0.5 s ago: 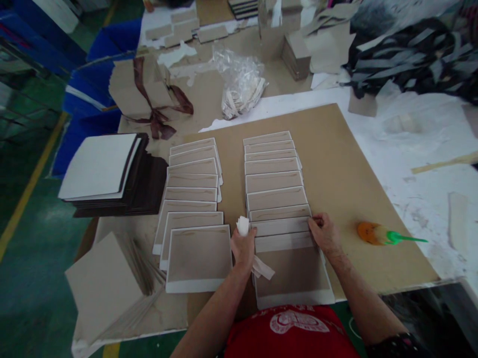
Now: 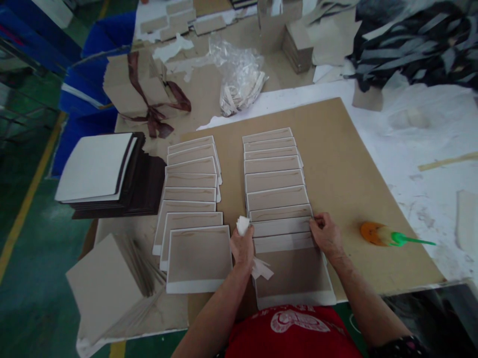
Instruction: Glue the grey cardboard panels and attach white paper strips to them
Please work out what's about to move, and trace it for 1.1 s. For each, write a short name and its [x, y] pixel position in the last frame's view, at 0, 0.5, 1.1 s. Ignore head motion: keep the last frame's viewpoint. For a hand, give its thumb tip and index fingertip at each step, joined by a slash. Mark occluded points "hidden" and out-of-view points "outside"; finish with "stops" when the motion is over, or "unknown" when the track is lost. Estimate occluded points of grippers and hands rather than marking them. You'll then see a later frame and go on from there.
bundle of white paper strips: [252, 252] [246, 270] [260, 279]
left hand: [251, 226]/[249, 227] [248, 242]/[250, 251] [270, 251]/[271, 259]
right hand: [310, 219]/[313, 219] [307, 225]/[302, 229] [269, 241]/[271, 252]

